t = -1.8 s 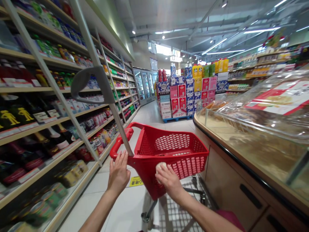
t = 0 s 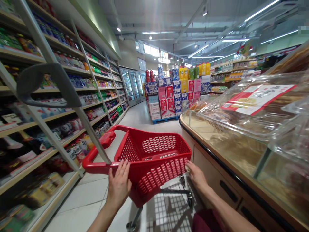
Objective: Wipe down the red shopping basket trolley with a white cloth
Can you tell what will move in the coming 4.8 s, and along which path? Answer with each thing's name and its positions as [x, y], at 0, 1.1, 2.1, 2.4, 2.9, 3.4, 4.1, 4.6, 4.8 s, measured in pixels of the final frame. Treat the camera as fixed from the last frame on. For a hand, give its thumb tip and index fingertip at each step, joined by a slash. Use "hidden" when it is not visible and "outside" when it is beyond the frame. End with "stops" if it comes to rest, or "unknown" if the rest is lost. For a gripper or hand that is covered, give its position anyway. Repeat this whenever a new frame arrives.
white cloth: [188, 166] [96, 159] [91, 142] [87, 138] [91, 147] [84, 117] [91, 134] [91, 139] [86, 125]
left hand: [125, 178]/[129, 163] [92, 188]/[100, 163] [93, 189]/[103, 163] stops
right hand: [191, 169]/[184, 163] [101, 162]/[96, 161] [99, 153]/[88, 151] [97, 148]/[85, 145] [97, 156]/[89, 155] [96, 146]/[85, 143] [101, 157]/[90, 153] [99, 153]/[88, 150] [97, 146]/[85, 144]

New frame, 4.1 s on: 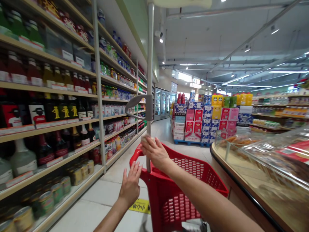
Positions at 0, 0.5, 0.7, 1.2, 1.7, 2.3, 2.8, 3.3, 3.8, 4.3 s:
white cloth: [145, 140] [145, 144] [145, 133] [147, 128] [145, 151] [154, 145] [178, 179] [184, 180] [197, 187] [224, 195]
left hand: [132, 188]/[142, 168] [132, 189]/[142, 168] [132, 189]/[142, 168] [131, 187]/[142, 168] [132, 189]/[142, 168] [132, 186]/[142, 168] [147, 179]/[150, 165] [162, 189]/[165, 175] [166, 194]/[168, 178] [165, 196]/[168, 179]
right hand: [148, 161]/[141, 155] [148, 157]/[141, 152] [149, 152]/[141, 147] [149, 149]/[142, 143] [146, 157]/[139, 152] [152, 161]/[147, 154] [181, 182]/[175, 174] [191, 190]/[182, 177] [211, 199]/[199, 185] [221, 203]/[212, 188]

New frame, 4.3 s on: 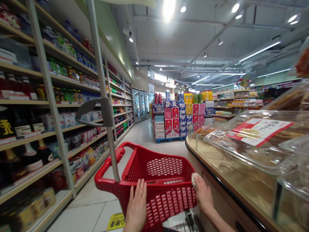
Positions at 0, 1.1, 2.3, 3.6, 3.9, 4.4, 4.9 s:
white cloth: [195, 180] [187, 180] [190, 179] [187, 179] [184, 180] [167, 183] [161, 184]
right hand: [194, 189]/[186, 178] [187, 192]/[179, 180] [194, 186]/[186, 177] [187, 189]/[180, 178] [186, 191]/[178, 179] [175, 193]/[167, 181] [171, 195]/[162, 183]

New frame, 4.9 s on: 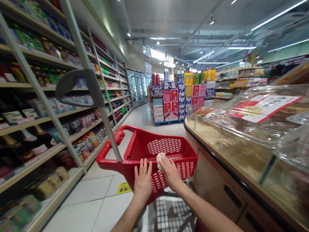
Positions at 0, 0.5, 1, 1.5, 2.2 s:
white cloth: [161, 160] [157, 165] [146, 164] [141, 163] [136, 162]
left hand: [148, 178]/[151, 163] [161, 165]/[162, 159] [147, 162]/[149, 157] [140, 166]/[143, 160] [135, 166]/[140, 160]
right hand: [170, 169]/[162, 160] [175, 175]/[167, 160] [176, 172]/[168, 161] [183, 174]/[174, 162] [187, 173]/[179, 163]

